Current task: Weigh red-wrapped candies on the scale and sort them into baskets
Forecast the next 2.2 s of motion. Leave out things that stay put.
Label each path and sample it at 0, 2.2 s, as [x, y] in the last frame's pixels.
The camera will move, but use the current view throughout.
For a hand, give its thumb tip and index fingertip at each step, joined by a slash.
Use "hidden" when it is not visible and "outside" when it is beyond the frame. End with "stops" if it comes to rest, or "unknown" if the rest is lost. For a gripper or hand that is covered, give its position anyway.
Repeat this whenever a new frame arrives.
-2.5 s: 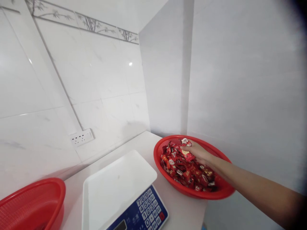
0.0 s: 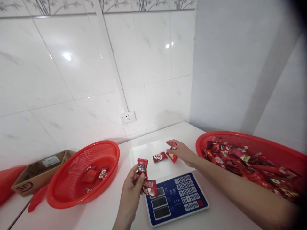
handful of red-wrapped candies: [169, 154] [162, 160]
left hand: [145, 172]/[141, 164] [139, 193]/[140, 190]
right hand: [166, 150]/[167, 144] [215, 190]/[208, 183]

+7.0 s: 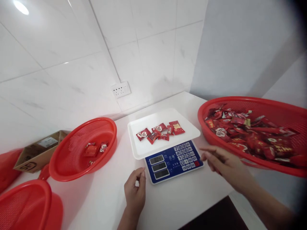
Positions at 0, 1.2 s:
left hand: [144, 173]/[146, 169] [191, 196]/[188, 196]
right hand: [202, 153]/[197, 150] [195, 198]/[180, 182]

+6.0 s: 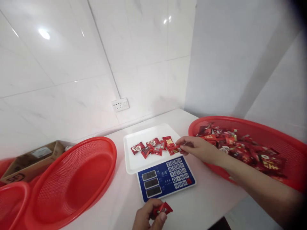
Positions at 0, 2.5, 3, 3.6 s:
handful of red-wrapped candies: [153, 147] [153, 147] [163, 146] [167, 147]
red-wrapped candy: [162, 210] hidden hidden [178, 213]
red-wrapped candy with gold print: [174, 149] [163, 153] stops
left hand: [164, 212]/[165, 211] [113, 153]/[114, 143] [159, 156]/[162, 148] [121, 145]/[130, 140]

